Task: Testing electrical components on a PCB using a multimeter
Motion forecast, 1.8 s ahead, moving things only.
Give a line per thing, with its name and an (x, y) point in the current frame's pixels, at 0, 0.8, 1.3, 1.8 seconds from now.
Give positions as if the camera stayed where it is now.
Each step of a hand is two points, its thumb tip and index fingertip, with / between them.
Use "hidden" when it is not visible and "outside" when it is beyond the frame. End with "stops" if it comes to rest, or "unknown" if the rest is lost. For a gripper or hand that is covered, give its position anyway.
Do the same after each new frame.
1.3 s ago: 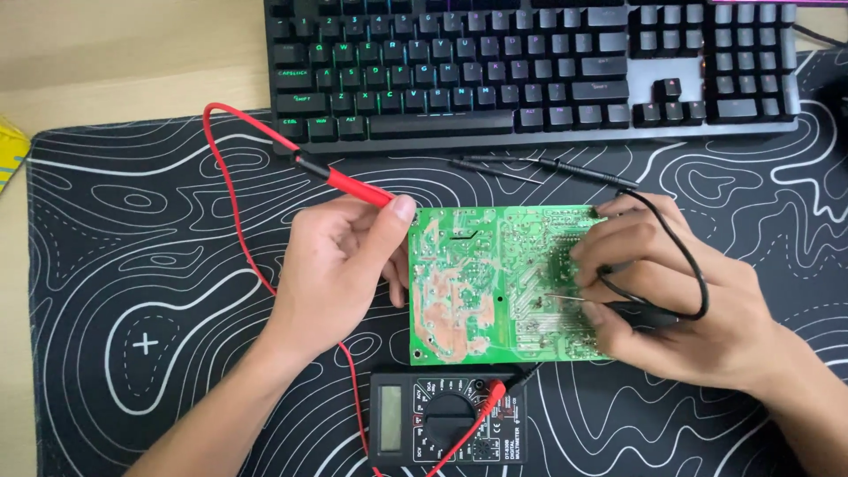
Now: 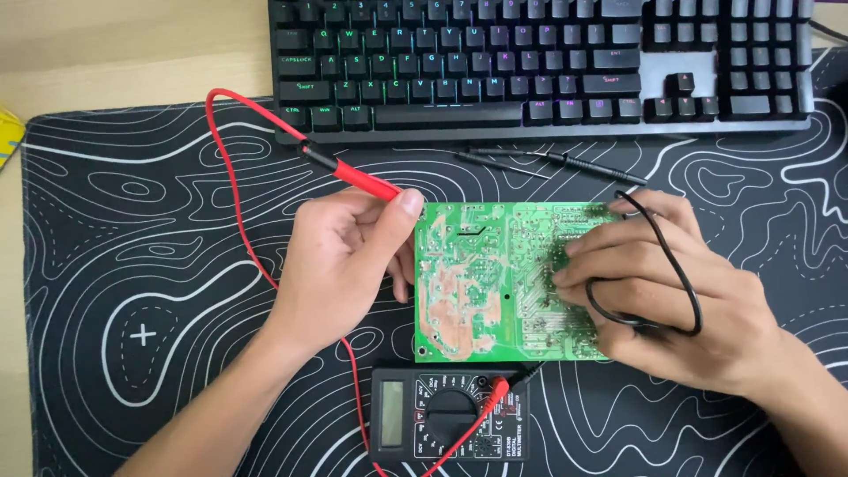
left hand: (415, 198)/(419, 245) (415, 199)/(417, 243) (415, 203)/(432, 228) (414, 208)/(430, 229)
right hand: (586, 292)/(587, 313) (590, 294)/(595, 316) (582, 310)/(595, 324) (588, 308)/(609, 316)

